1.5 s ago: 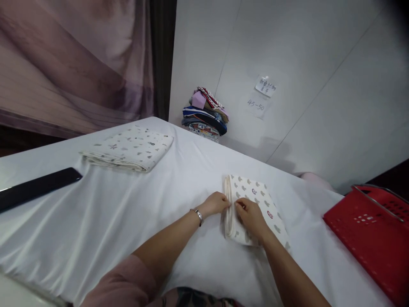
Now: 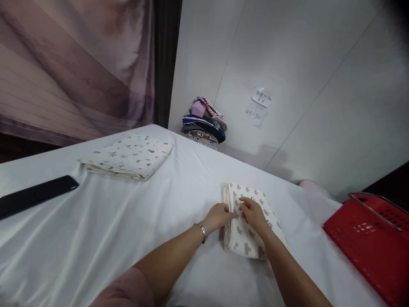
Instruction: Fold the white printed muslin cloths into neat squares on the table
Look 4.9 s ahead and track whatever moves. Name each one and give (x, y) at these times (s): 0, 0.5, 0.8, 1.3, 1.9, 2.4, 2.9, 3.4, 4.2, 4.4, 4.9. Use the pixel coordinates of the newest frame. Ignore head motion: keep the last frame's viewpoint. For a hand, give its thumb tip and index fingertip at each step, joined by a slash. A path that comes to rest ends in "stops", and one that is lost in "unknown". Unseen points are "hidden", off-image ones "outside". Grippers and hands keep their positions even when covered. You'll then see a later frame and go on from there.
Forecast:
white mushroom-print muslin cloth: (252, 222) (251, 221) (250, 221) (250, 221) (251, 221) (253, 220) (253, 220) (253, 221) (251, 220) (252, 221) (262, 220)
left hand: (233, 216)/(229, 216) (230, 217)/(229, 216) (231, 216)/(229, 216) (230, 216)/(229, 217) (229, 214)/(227, 214) (230, 214)/(228, 213) (233, 216)/(228, 218) (230, 213)/(226, 215) (229, 207)/(223, 206) (231, 209)/(225, 208) (243, 218)/(235, 218)
right hand: (241, 205)/(238, 200) (224, 192)/(230, 181) (228, 191)/(231, 181) (228, 188)/(229, 178) (233, 197)/(229, 191) (237, 224)/(233, 211) (233, 231)/(230, 218) (227, 248)/(225, 227) (276, 229)/(278, 220) (276, 227)/(277, 216) (262, 230)/(259, 215)

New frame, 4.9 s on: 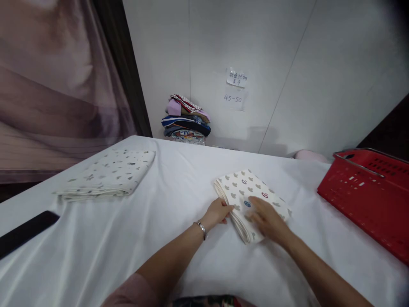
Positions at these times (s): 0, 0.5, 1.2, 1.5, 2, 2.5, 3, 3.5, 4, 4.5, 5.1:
left hand: (234, 206)/(227, 207) (222, 187)/(218, 190) (228, 186)/(227, 179) (228, 184)/(226, 178) (222, 187)/(219, 185) (229, 198)/(231, 186) (226, 199)/(229, 192) (217, 201)/(215, 188) (228, 214)/(227, 206) (230, 214)/(230, 213) (231, 207)/(227, 204)
right hand: (252, 213)/(248, 200) (238, 236)/(232, 217) (238, 239)/(230, 219) (264, 226)/(263, 207) (277, 194)/(280, 183) (250, 202)/(249, 192) (256, 213)/(254, 203) (272, 206)/(278, 194) (255, 194)/(253, 182) (228, 185)/(228, 179) (232, 186)/(232, 180)

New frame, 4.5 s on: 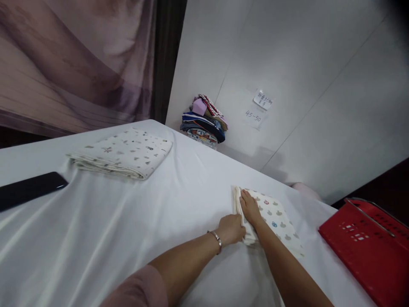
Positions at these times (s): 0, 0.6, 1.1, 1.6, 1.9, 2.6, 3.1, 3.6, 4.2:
left hand: (243, 229)/(241, 228) (245, 223)/(239, 217) (244, 223)/(241, 220) (247, 223)/(242, 230) (247, 223)/(242, 229) (243, 224)/(241, 225) (243, 223)/(240, 225) (245, 221)/(239, 225) (249, 224)/(238, 207)
right hand: (241, 198)/(240, 191) (244, 200)/(243, 193) (245, 195)/(242, 196) (242, 204)/(240, 198) (244, 204)/(241, 201) (240, 202)/(239, 200) (230, 199)/(235, 189) (257, 246)/(253, 226) (293, 231)/(290, 228)

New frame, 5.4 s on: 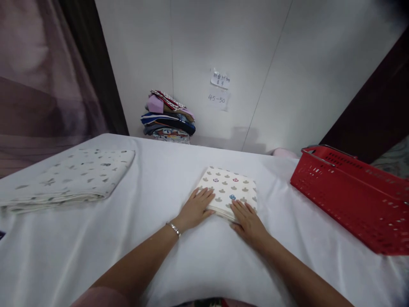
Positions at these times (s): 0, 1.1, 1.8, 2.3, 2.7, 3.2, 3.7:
white mushroom-print muslin cloth: (227, 193) (221, 198) (220, 199) (220, 202) (223, 202) (225, 204) (226, 205)
left hand: (213, 212)/(216, 195) (193, 202)/(207, 194) (203, 216)/(217, 206) (204, 216)/(217, 207) (201, 215)/(214, 207) (208, 213)/(211, 211) (207, 213)/(211, 214)
right hand: (234, 224)/(230, 206) (249, 194)/(250, 188) (228, 188)/(229, 177) (222, 181)/(223, 174) (233, 183)/(236, 182) (220, 234)/(214, 213) (213, 263)/(205, 237)

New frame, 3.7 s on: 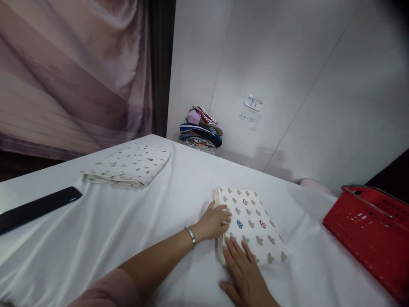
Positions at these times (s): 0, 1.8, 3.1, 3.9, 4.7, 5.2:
left hand: (227, 226)/(230, 228) (236, 245)/(239, 225) (207, 212)/(211, 202) (212, 208)/(208, 204) (217, 205)/(214, 205) (218, 206)/(218, 205)
right hand: (225, 283)/(222, 251) (260, 214)/(260, 216) (224, 246)/(225, 220) (219, 238)/(217, 218) stops

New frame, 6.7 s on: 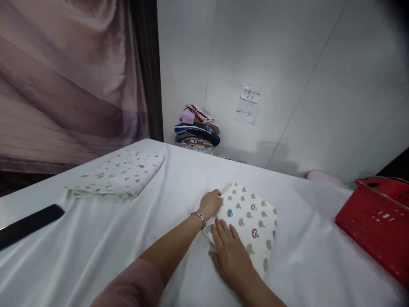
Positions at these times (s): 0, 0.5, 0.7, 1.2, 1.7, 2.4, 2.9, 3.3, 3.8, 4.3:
white mushroom-print muslin cloth: (243, 225) (242, 223) (243, 225) (242, 223) (242, 224) (240, 222) (238, 224) (252, 224) stops
left hand: (222, 199)/(221, 197) (226, 195)/(222, 196) (228, 192)/(225, 193) (231, 188)/(227, 190) (230, 186)/(227, 189) (231, 186)/(225, 191) (225, 194)/(220, 200) (229, 204)/(223, 209) (233, 216)/(228, 211) (231, 218)/(229, 215)
right hand: (212, 252)/(212, 226) (212, 251)/(212, 226) (212, 251)/(212, 225) (210, 250)/(211, 224) (211, 249)/(211, 224) (212, 251)/(214, 224) (264, 229)/(269, 214) (275, 222)/(276, 210) (253, 215)/(250, 206) (230, 193)/(232, 194)

